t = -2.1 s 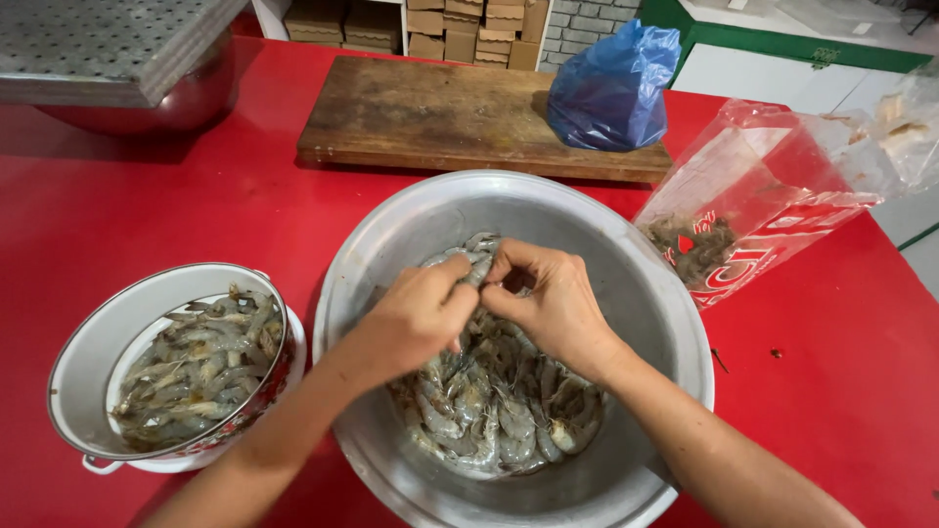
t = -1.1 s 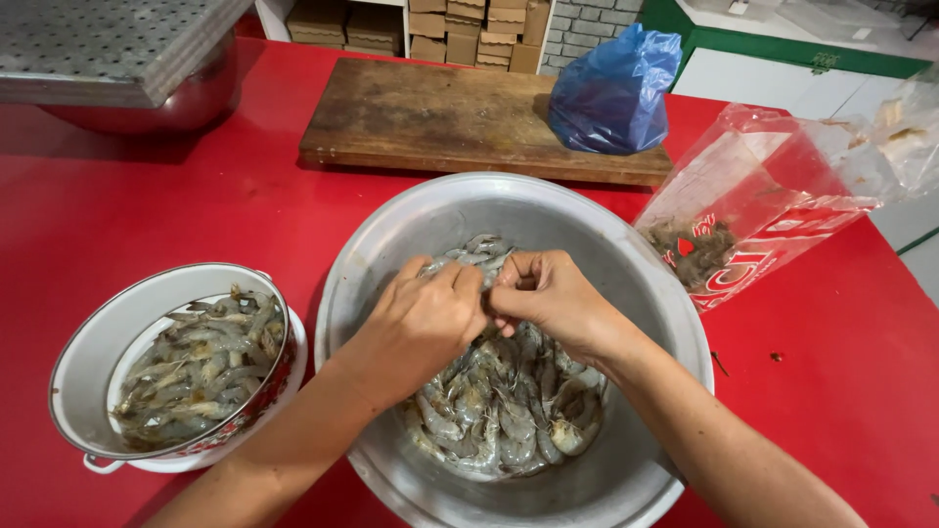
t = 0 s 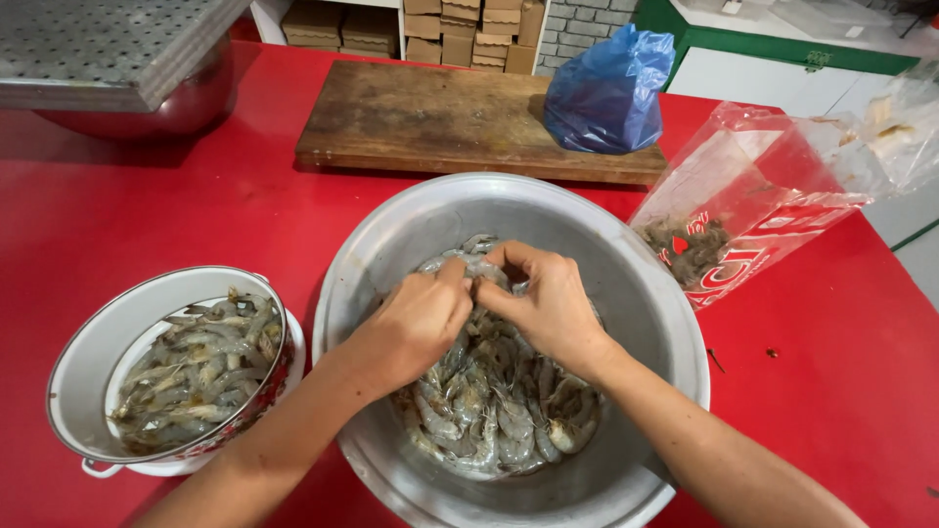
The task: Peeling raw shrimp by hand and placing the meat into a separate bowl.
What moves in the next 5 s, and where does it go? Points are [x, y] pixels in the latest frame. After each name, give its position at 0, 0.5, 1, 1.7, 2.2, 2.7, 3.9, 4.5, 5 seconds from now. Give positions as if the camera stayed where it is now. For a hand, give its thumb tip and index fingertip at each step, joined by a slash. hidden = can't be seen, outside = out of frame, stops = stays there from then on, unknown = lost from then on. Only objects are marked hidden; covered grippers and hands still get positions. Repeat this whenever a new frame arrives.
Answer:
raw grey shrimp: [481, 274] [481, 268] [465, 276] [475, 273] [447, 269] [464, 274] [460, 297] [480, 302] [482, 273]
left hand: [474, 293]/[458, 306] [469, 281]/[459, 306] [444, 265]/[451, 311] [465, 277]/[458, 311] [450, 263]/[460, 287] [453, 273]/[448, 304] [454, 277]/[449, 312] [457, 293]/[476, 315] [457, 262]/[459, 286]
right hand: [471, 284]/[480, 278] [485, 283]/[490, 269] [482, 270]/[473, 260] [490, 277]/[487, 268] [505, 254]/[505, 248] [469, 285]/[462, 278] [467, 297]/[472, 292] [483, 293]/[487, 294] [497, 256]/[481, 255]

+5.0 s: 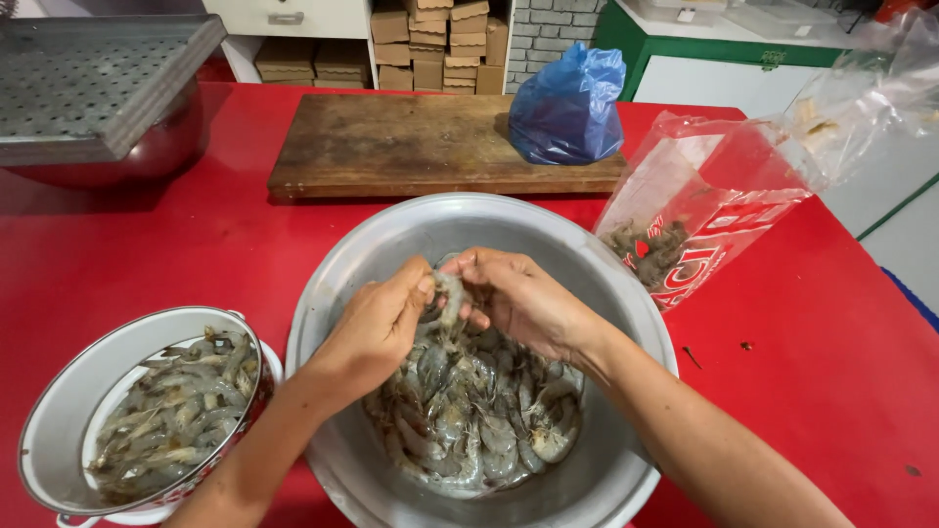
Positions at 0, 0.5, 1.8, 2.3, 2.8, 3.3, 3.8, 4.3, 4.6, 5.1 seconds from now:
raw grey shrimp: [449, 292] [453, 274] [140, 321] hidden hidden hidden hidden hidden hidden hidden
left hand: [423, 284]/[428, 307] [431, 289]/[431, 311] [116, 317]/[125, 358] unknown
right hand: [462, 275]/[446, 274] [452, 281]/[451, 285] [442, 308]/[451, 331] [605, 155]/[600, 153] [685, 151]/[666, 135] [532, 292]/[531, 296] [476, 312]/[476, 304] [439, 332]/[453, 324] [459, 324]/[460, 323] [456, 322]/[443, 317]

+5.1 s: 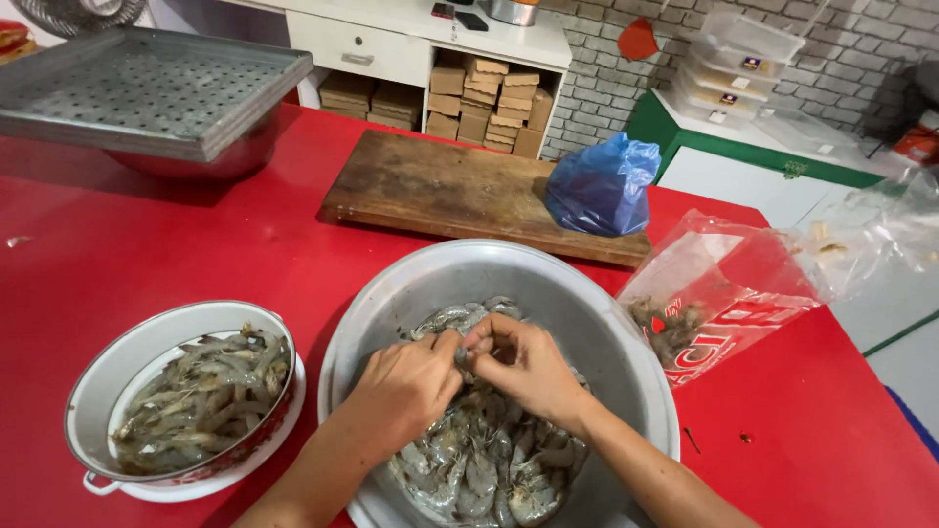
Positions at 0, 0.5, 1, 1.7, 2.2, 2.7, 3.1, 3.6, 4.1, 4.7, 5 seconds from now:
raw grey shrimp: [464, 356] [471, 335] [469, 342] [446, 318] [455, 323] [469, 329] [473, 331] [460, 327] [454, 333] [479, 345] [473, 319]
shrimp head: hidden hidden hidden [495, 330] [780, 242] hidden hidden hidden hidden hidden hidden
left hand: [452, 370]/[452, 360] [455, 348]/[456, 342] [453, 350]/[468, 347] [438, 320]/[449, 328] [455, 336]/[471, 333] [457, 339]/[468, 337] [461, 345]/[458, 350] [457, 347]/[456, 354] [453, 345]/[446, 365] [457, 342]/[465, 358] [456, 320]/[464, 337]
right hand: [478, 360]/[467, 352] [493, 336]/[482, 343] [492, 357]/[489, 347] [503, 311]/[493, 313] [770, 229]/[768, 221] [481, 334]/[479, 331] [478, 339]/[486, 333] [474, 334]/[471, 320] [462, 341]/[474, 338] [489, 342]/[484, 333] [481, 326]/[483, 308]

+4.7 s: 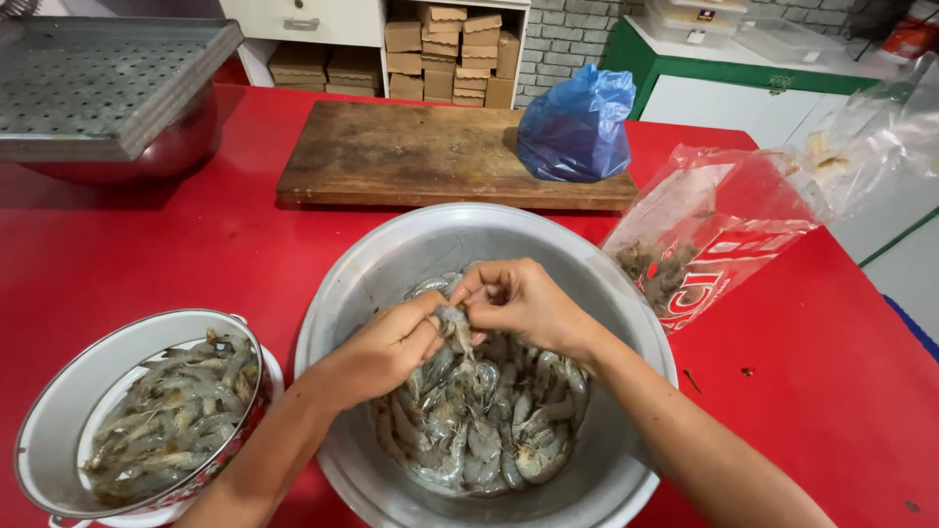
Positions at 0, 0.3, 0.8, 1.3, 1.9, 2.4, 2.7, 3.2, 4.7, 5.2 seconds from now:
raw grey shrimp: [453, 323] [444, 296] [454, 279] [453, 284] [453, 297] [449, 302] [443, 310] [446, 302] [444, 327] [448, 339]
left hand: [430, 324]/[441, 339] [425, 300]/[436, 317] [432, 296]/[449, 309] [443, 303]/[446, 327] [437, 303]/[434, 331] [431, 324]/[421, 336] [440, 308]/[431, 339] [437, 313]/[439, 345] [437, 313]/[427, 347] [437, 316]/[435, 353]
right hand: [463, 319]/[457, 310] [453, 303]/[453, 283] [447, 294]/[450, 278] [457, 294]/[453, 278] [461, 293]/[458, 280] [465, 297]/[454, 283] [459, 317]/[452, 303] [460, 298]/[459, 298] [441, 330]/[450, 318] [450, 329]/[455, 318]

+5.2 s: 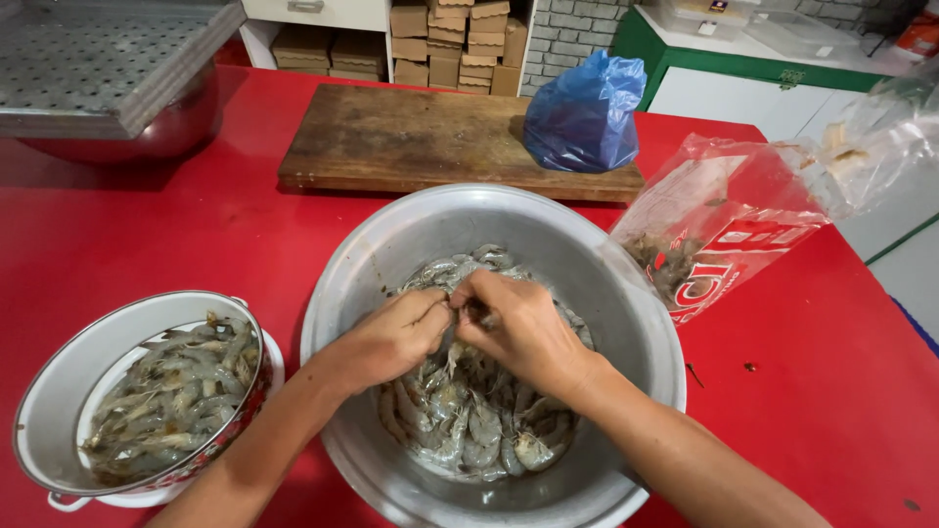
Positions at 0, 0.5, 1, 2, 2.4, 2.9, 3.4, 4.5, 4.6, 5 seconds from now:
raw grey shrimp: [453, 327] [474, 318] [465, 279] [457, 279] [446, 269] [390, 244] [157, 334] hidden hidden hidden
raw grey shrimp: hidden hidden hidden hidden hidden hidden hidden hidden [420, 310] [433, 284]
left hand: [442, 304]/[440, 341] [452, 303]/[483, 283] [448, 287]/[448, 302] [434, 267]/[440, 294] [418, 258]/[424, 283] [351, 244]/[366, 266] [119, 314]/[154, 336] [403, 318]/[390, 331] [406, 315]/[393, 333] [436, 312]/[439, 303]
right hand: [456, 317]/[461, 306] [468, 306]/[472, 290] [461, 283]/[456, 281] [440, 364]/[443, 364] [465, 359]/[470, 366] [602, 214]/[589, 223] [817, 163]/[806, 159] [428, 316]/[431, 322] [431, 301]/[434, 309] [445, 348]/[445, 279]

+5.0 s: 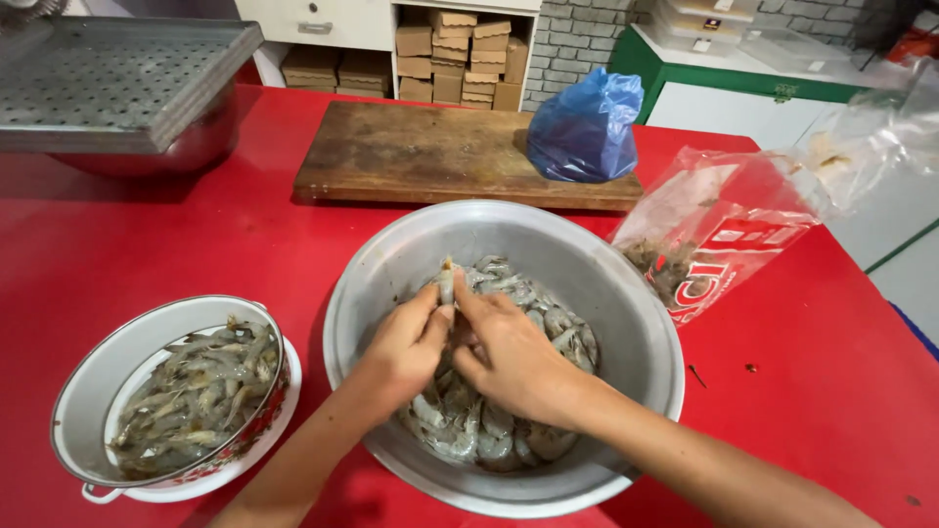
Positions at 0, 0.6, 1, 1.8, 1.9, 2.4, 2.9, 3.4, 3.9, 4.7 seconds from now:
raw grey shrimp: [446, 286] [447, 312] [449, 316] [453, 329] [455, 332] [450, 324] [453, 315] [466, 318] [462, 300] [471, 293]
left hand: [449, 312]/[451, 305] [447, 321]/[443, 325] [452, 320]/[446, 334] [449, 331]/[446, 350] [448, 328]/[448, 351] [454, 326]/[446, 343] [450, 320]/[452, 339] [450, 315]/[473, 329] [448, 303]/[464, 313] [459, 315]/[462, 336]
right hand: [459, 345]/[457, 281] [466, 322]/[463, 316] [462, 323]/[470, 321] [461, 330]/[462, 321] [466, 322]/[463, 316] [461, 328]/[459, 319] [467, 322]/[460, 306] [475, 317]/[466, 297] [461, 310]/[465, 287] [473, 304]/[475, 294]

